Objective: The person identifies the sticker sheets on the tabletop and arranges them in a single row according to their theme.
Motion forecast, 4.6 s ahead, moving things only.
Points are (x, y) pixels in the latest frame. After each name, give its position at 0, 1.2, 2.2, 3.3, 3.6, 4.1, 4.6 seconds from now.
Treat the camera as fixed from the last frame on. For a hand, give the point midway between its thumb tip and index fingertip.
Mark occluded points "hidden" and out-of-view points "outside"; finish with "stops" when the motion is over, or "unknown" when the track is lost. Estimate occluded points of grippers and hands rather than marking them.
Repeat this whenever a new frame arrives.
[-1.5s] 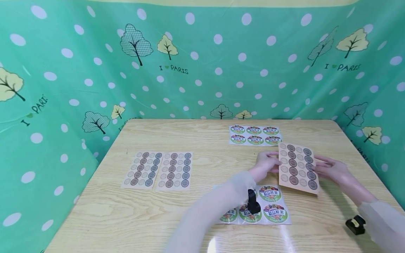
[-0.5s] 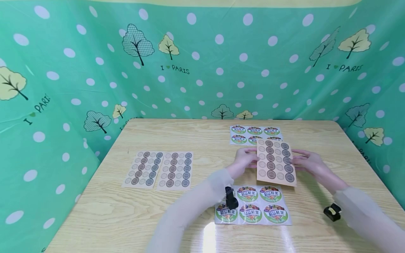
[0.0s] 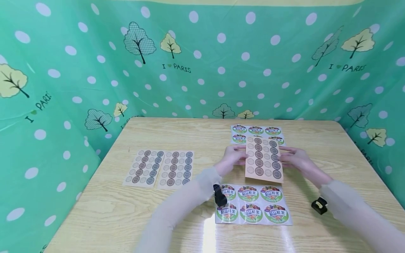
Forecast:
brown round-sticker sheet: (263, 159) (237, 157) (222, 160) (216, 164) (214, 165) (212, 167) (210, 168)
left hand: (247, 152) (220, 152) (205, 156) (200, 161) (198, 162) (195, 164) (193, 164)
right hand: (278, 154) (252, 151) (235, 154) (230, 160) (228, 161) (225, 162) (224, 162)

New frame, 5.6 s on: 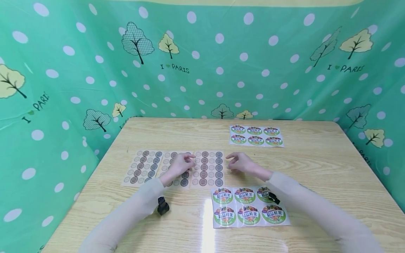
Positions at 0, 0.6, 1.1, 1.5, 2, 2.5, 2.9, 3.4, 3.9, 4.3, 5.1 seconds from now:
left hand: (192, 162) (203, 170) (210, 177) (214, 183) (217, 190) (219, 192) stops
right hand: (225, 164) (237, 171) (250, 177) (259, 183) (264, 189) (265, 192) (266, 196) unknown

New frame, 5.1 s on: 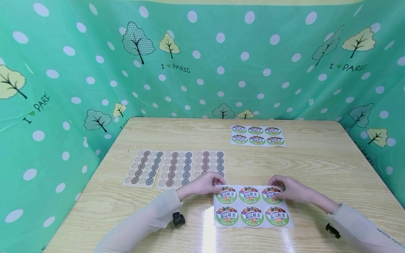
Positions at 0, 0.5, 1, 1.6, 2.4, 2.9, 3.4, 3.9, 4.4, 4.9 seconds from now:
white fruit-label sticker sheet: (252, 205) (252, 205) (256, 199) (262, 188) (262, 177) (261, 174) stops
left hand: (222, 192) (224, 190) (227, 184) (232, 174) (234, 162) stops
right hand: (269, 194) (272, 190) (277, 183) (282, 172) (283, 162) (282, 160) (281, 160) (281, 161) stops

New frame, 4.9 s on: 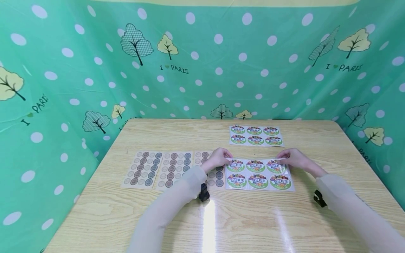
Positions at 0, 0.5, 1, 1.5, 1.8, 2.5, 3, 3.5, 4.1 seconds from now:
left hand: (230, 162) (231, 163) (230, 163) (231, 163) (231, 159) (231, 147) (229, 141) (230, 137) (229, 136)
right hand: (277, 161) (276, 162) (276, 163) (277, 162) (279, 157) (279, 147) (281, 140) (279, 136) (277, 134)

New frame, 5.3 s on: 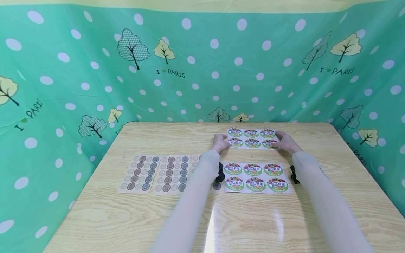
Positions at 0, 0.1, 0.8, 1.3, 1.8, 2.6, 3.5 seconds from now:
white fruit-label sticker sheet: (252, 138) (252, 139) (252, 139) (253, 136) (257, 136) (263, 138) (278, 146)
left hand: (227, 141) (228, 141) (228, 144) (228, 143) (233, 143) (236, 145) (249, 152)
right hand: (273, 138) (273, 138) (272, 139) (276, 137) (282, 138) (292, 141) (310, 147)

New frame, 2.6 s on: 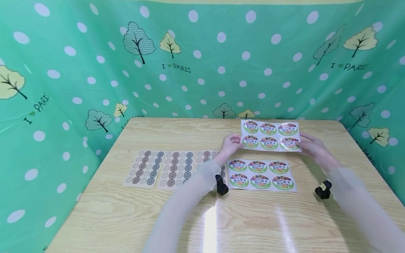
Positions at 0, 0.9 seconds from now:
white fruit-label sticker sheet: (270, 136) (284, 144)
left hand: (242, 143) (255, 150)
right hand: (300, 139) (318, 146)

